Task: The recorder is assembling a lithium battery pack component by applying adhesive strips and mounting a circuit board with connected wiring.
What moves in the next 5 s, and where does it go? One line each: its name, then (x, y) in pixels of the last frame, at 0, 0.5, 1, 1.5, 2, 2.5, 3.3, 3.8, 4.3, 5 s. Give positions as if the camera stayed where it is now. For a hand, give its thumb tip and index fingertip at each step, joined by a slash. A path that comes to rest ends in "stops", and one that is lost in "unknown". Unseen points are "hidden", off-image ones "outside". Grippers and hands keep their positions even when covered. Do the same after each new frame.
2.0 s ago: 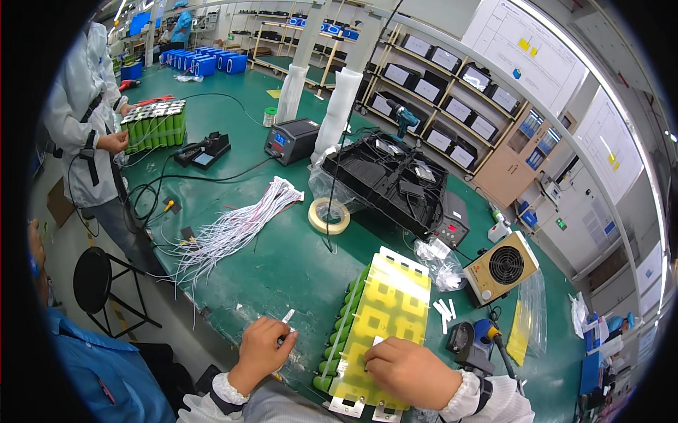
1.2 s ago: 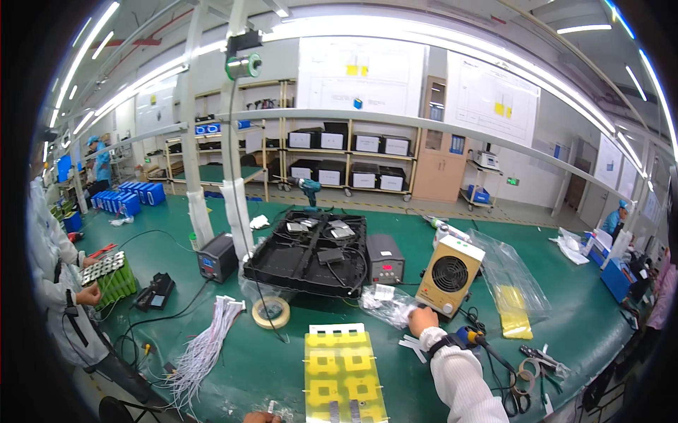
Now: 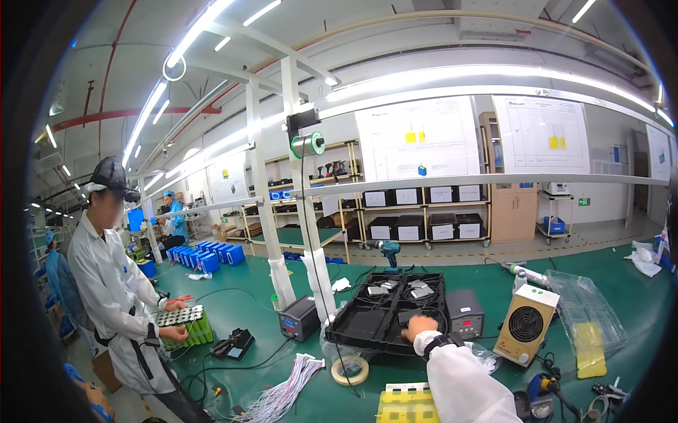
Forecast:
silver circuit board with black wires: (409, 316) (429, 318) outside outside outside outside outside outside outside outside
left hand: outside outside (269, 402)/(261, 363) (208, 410)/(218, 415) outside outside outside outside outside outside
right hand: (408, 333)/(416, 326) (417, 292)/(420, 290) (243, 359)/(238, 344) (252, 397)/(246, 387) outside outside outside outside outside outside

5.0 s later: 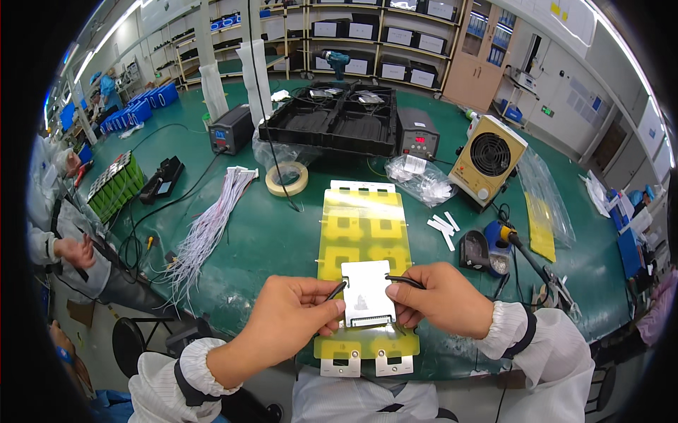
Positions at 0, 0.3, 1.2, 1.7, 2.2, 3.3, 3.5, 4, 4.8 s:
silver circuit board with black wires: (368, 293) (367, 295) (367, 294) (365, 298) (363, 306) stops
left hand: (343, 304)/(346, 292) (343, 302)/(341, 288) (344, 302)/(340, 286) (339, 307)/(340, 293) (336, 316)/(339, 303) (337, 311)/(337, 298) stops
right hand: (391, 287)/(395, 306) (390, 291)/(394, 309) (389, 291)/(394, 310) (388, 295)/(390, 314) (389, 306)/(395, 326) (388, 301)/(393, 319) stops

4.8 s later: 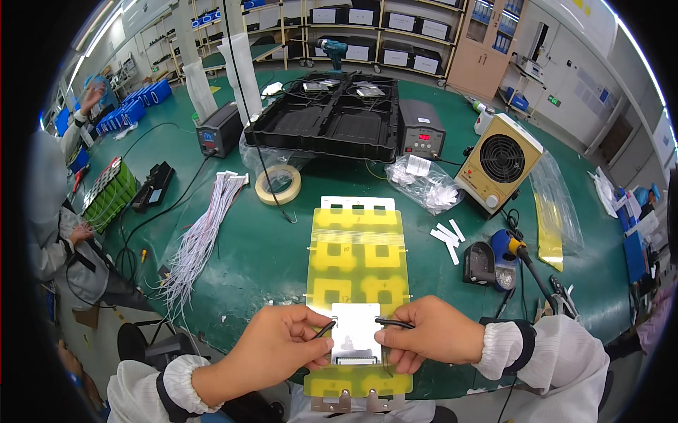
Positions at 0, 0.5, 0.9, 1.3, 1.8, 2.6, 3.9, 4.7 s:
left hand: (330, 342)/(330, 328) (332, 335)/(319, 331) (328, 370)/(337, 336) (340, 396)/(345, 340) (359, 343)/(359, 316) (377, 311)/(373, 306) (373, 317)/(374, 308) (368, 332)/(372, 316)
right hand: (380, 333)/(388, 348) (380, 330)/(404, 331) (387, 368)/(379, 332) (387, 371)/(375, 336) (477, 283)/(466, 270) (392, 363)/(408, 353) (415, 328)/(424, 326) (400, 325)/(388, 317)

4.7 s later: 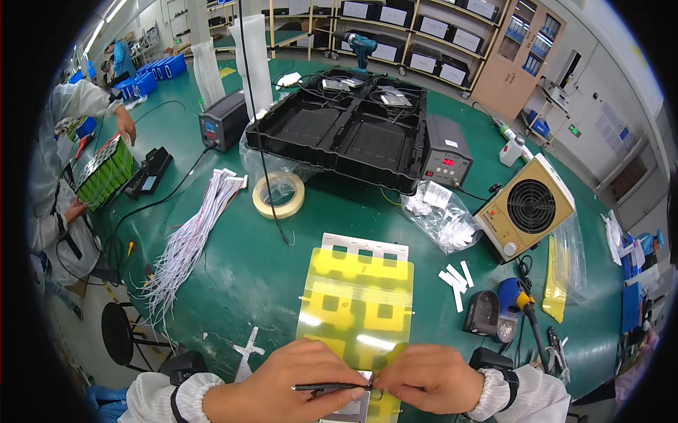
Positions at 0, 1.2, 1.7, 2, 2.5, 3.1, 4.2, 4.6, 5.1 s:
left hand: (356, 396)/(363, 381) (359, 381)/(359, 370) (357, 378)/(358, 366) (362, 380)/(359, 367) (361, 377)/(356, 364) (358, 375)/(353, 362) (357, 373)/(353, 359) stops
right hand: (391, 386)/(379, 380) (384, 383)/(376, 372) (383, 381)/(382, 377) (392, 381)/(388, 372) (392, 385)/(388, 378) (384, 383)/(383, 376) (385, 386)/(379, 374) (375, 406)/(372, 385) (374, 411)/(372, 385)

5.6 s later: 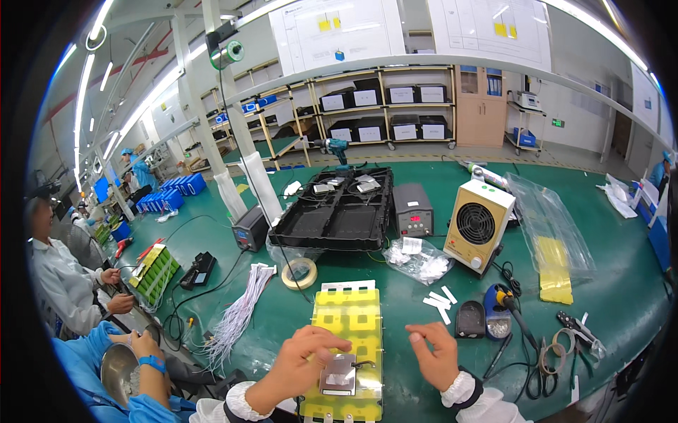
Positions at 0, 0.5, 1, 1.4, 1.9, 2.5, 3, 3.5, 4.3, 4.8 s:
thin roll of masking tape: (552, 357) (552, 357) (552, 357) (552, 357) (554, 360) (586, 321) outside outside outside outside
left hand: (339, 357)/(347, 348) (279, 378)/(290, 362) (274, 422)/outside outside outside outside outside outside outside outside
right hand: (412, 340)/(410, 332) (368, 382)/(363, 365) (419, 417)/(432, 373) (478, 421)/(483, 412) (555, 370)/(562, 356) (574, 338)/(576, 334) outside outside outside outside

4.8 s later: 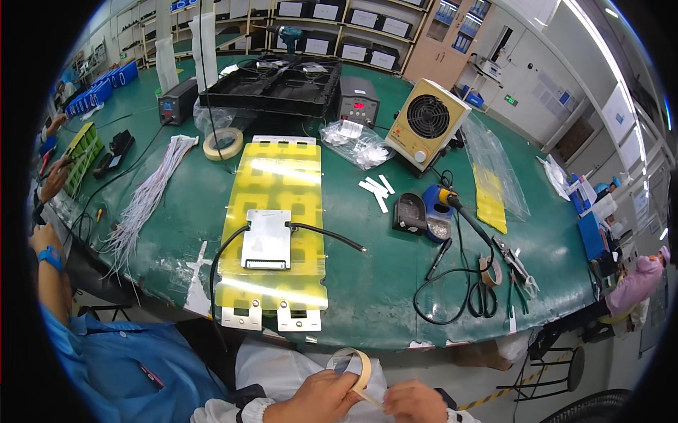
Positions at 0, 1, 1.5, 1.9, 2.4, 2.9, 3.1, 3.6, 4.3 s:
thin roll of masking tape: (350, 371) (350, 371) (355, 362) (525, 314) (520, 293) (500, 274) stops
strip of masking tape: (371, 400) (396, 384) (383, 381) (484, 344) (477, 323) (467, 282) (378, 355) (412, 349) (384, 357)
left hand: (361, 393)/(354, 388) (359, 393)/(370, 382) (353, 370)/(358, 372) (385, 411)/(398, 395) (343, 369)/(349, 360) (342, 395)/(342, 359) (380, 395)/(350, 331) (333, 385)/(332, 378) (213, 339)/(228, 334)
right hand: (392, 403)/(387, 404) (420, 388)/(425, 381) (409, 399)/(414, 395) (508, 368)/(530, 329) (492, 332)/(521, 306) (469, 328)/(473, 319) (401, 377)/(414, 377) (397, 375)/(420, 342) (394, 356)/(389, 352)

